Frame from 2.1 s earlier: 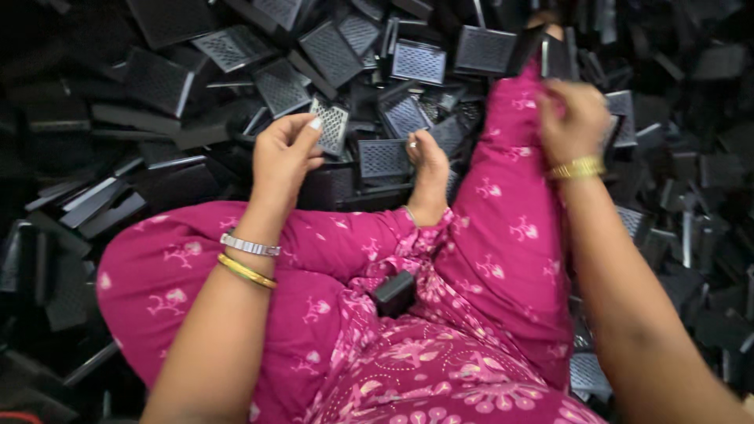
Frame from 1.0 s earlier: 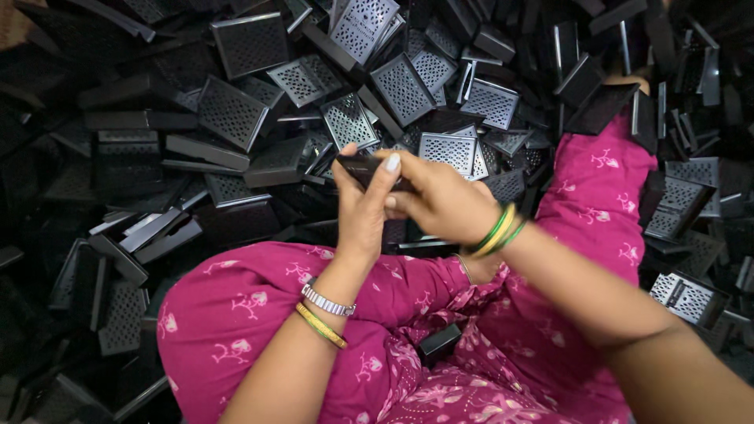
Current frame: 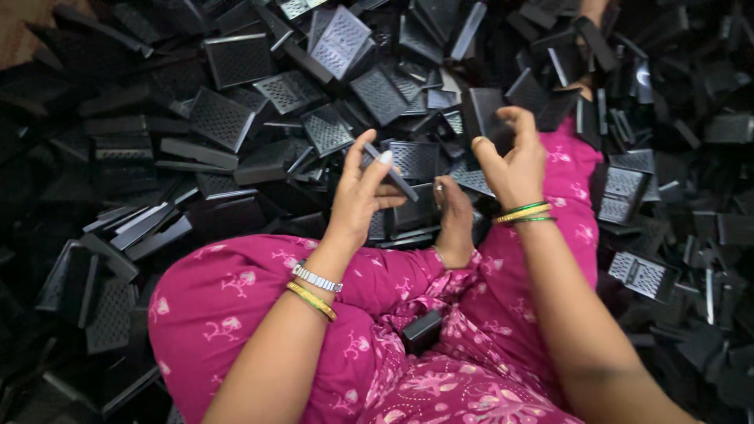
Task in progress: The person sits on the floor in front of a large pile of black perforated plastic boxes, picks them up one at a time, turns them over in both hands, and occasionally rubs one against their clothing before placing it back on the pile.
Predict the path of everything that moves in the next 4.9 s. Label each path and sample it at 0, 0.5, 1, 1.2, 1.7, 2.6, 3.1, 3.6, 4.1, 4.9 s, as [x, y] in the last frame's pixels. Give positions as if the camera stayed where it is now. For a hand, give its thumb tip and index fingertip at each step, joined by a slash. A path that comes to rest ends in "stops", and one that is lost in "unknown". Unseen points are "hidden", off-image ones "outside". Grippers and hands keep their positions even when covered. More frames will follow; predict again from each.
black perforated plastic lid: [391, 172] [367, 168] [407, 189] [408, 193] [407, 202] hidden hidden hidden hidden hidden
black perforated plastic box: [485, 118] [510, 158] [446, 183] [427, 192] [418, 199] [439, 296] [427, 320] stops
black perforated plastic lid: hidden hidden hidden hidden hidden [370, 178] [370, 178] [362, 161] [363, 194] [399, 206]
left hand: [381, 159]/[372, 134] [384, 167]/[355, 133] [404, 188]/[393, 143] [410, 192]/[396, 147] [411, 199]/[399, 159] [435, 279]/[435, 271] [425, 288]/[408, 275] [348, 164]/[338, 162] [338, 159]/[357, 153] [392, 180]/[401, 153]
right hand: [483, 137]/[500, 115] [485, 185]/[503, 155] [469, 205]/[449, 176] [449, 217]/[442, 182] [437, 224]/[427, 195] [457, 309]/[441, 271] [433, 286]/[430, 270] [363, 186]/[370, 182] [425, 199]/[445, 190] [433, 186]/[435, 159]

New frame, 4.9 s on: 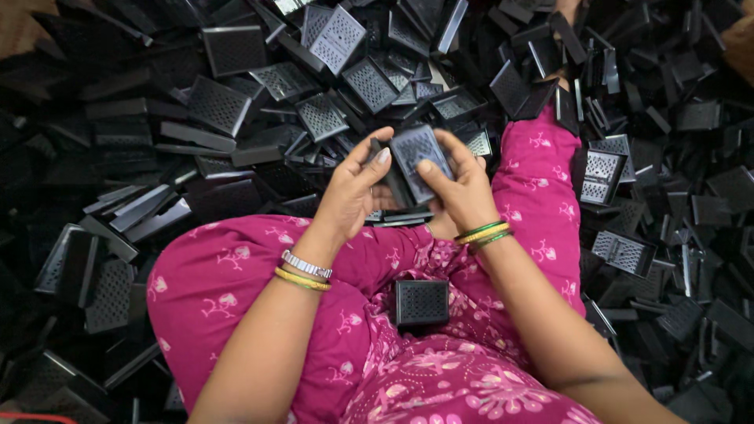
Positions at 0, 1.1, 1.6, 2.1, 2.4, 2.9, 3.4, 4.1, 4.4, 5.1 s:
black perforated plastic box: [421, 165] [414, 220] [432, 235] stops
black perforated plastic lid: hidden hidden [425, 184] [389, 173] [377, 169] [387, 169] [393, 168] [400, 177] [399, 173] hidden
black perforated plastic box: hidden [457, 104] [457, 104] [457, 104] [449, 103] [414, 185] [413, 175] [414, 177] [412, 174] [428, 180]
left hand: [384, 154]/[391, 132] [401, 201]/[405, 193] [402, 200]/[395, 212] [393, 172]/[408, 182] [357, 145]/[369, 136] [373, 155]/[383, 139] [386, 157]/[379, 133] [408, 177]/[393, 150] [404, 174]/[389, 146] [408, 183]/[409, 160]
right hand: [423, 162]/[424, 139] [433, 237]/[420, 206] [456, 186]/[459, 177] [412, 189]/[413, 187] [448, 128]/[447, 116] [430, 165]/[429, 147] [417, 192]/[417, 160] [417, 211]/[412, 165] [425, 205]/[416, 169] [439, 218]/[428, 176]

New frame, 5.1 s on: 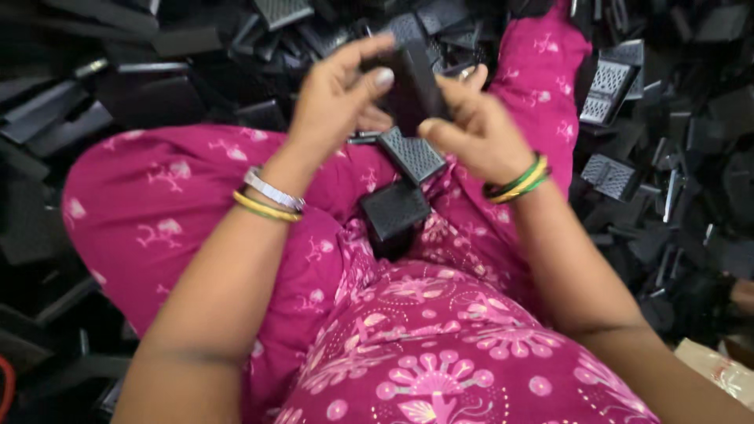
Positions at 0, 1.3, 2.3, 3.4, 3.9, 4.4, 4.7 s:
black perforated plastic box: [412, 85] [413, 136] [385, 208] [363, 222] stops
black perforated plastic lid: hidden hidden [429, 86] [384, 65] hidden hidden hidden
black perforated plastic box: hidden hidden hidden [405, 9] [401, 34] [398, 37] [444, 18]
left hand: [388, 86]/[390, 55] [407, 120]/[408, 111] [347, 39]/[352, 49] [369, 64]/[368, 64] [366, 72]/[365, 68] stops
right hand: [424, 131]/[413, 77] [409, 132]/[408, 111] [421, 199]/[384, 184] [400, 84]/[394, 50] [413, 67]/[402, 7] [404, 76]/[408, 20] [437, 55]/[446, 17]

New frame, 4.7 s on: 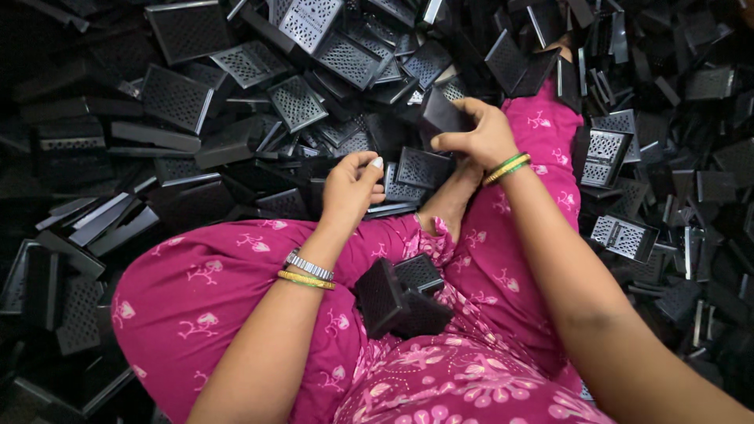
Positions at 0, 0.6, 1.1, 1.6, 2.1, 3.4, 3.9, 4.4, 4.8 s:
black perforated plastic box: [442, 115] [421, 182] [415, 190] [414, 190] [418, 296] [441, 294] stops
black perforated plastic lid: hidden hidden hidden hidden hidden [343, 141] [361, 159] [368, 158] [382, 168]
black perforated plastic box: hidden hidden hidden hidden hidden hidden [395, 144] [399, 154] [393, 162]
left hand: [378, 160]/[378, 155] [398, 162]/[393, 124] [400, 173]/[395, 152] [406, 183]/[402, 161] [388, 236]/[397, 230] [368, 147]/[366, 135] [357, 145]/[349, 120] [378, 160]/[347, 111] [393, 181]/[374, 130]
right hand: [438, 145]/[444, 111] [422, 185]/[404, 169] [418, 197]/[405, 172] [408, 217]/[408, 177] [435, 297]/[414, 255] [385, 172]/[370, 164] [403, 182]/[417, 160] [413, 177]/[404, 150] [405, 186]/[396, 155]

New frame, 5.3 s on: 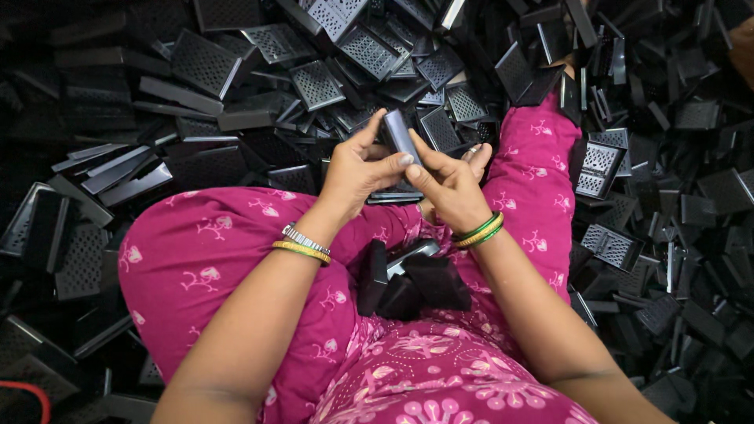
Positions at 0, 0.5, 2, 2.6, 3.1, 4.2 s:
black perforated plastic box: [402, 141] [429, 166] [412, 299] stops
black perforated plastic lid: hidden hidden [323, 125] [380, 153] hidden hidden
black perforated plastic box: hidden hidden [373, 180] [398, 149] [393, 135] [413, 309]
left hand: [404, 157]/[383, 113] [400, 155]/[406, 145] [286, 93]/[312, 86] [364, 120]/[382, 103] [386, 134]/[379, 108] [366, 124]/[374, 136]
right hand: [410, 172]/[409, 135] [450, 182]/[439, 150] [376, 168]/[377, 152] [410, 145]/[409, 126] [405, 171]/[401, 135] [494, 121]/[500, 104]

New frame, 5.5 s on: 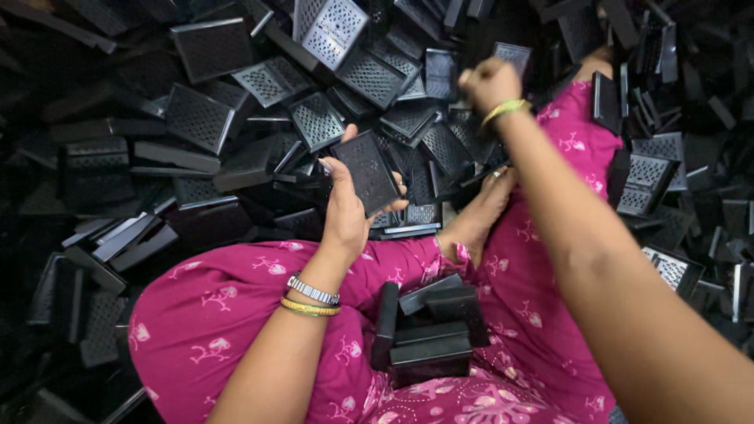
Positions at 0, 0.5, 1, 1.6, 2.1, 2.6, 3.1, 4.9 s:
black perforated plastic lid: [366, 172] [403, 170] [383, 178] [395, 185] [394, 187] hidden hidden hidden
black perforated plastic box: hidden [415, 137] [487, 133] [424, 177] [408, 189] [423, 231] [465, 310] hidden
left hand: [331, 158]/[353, 134] [382, 167]/[374, 136] [379, 169]/[356, 131] [395, 186]/[380, 139] [398, 188]/[388, 149] [397, 210]/[405, 192] [416, 329]/[404, 292] [431, 320]/[436, 295]
right hand: [459, 75]/[472, 74] [448, 155]/[447, 137] [479, 172]/[475, 131] [439, 213]/[428, 174] [428, 213]/[417, 180] [445, 255]/[429, 221] [466, 335]/[468, 291] unknown

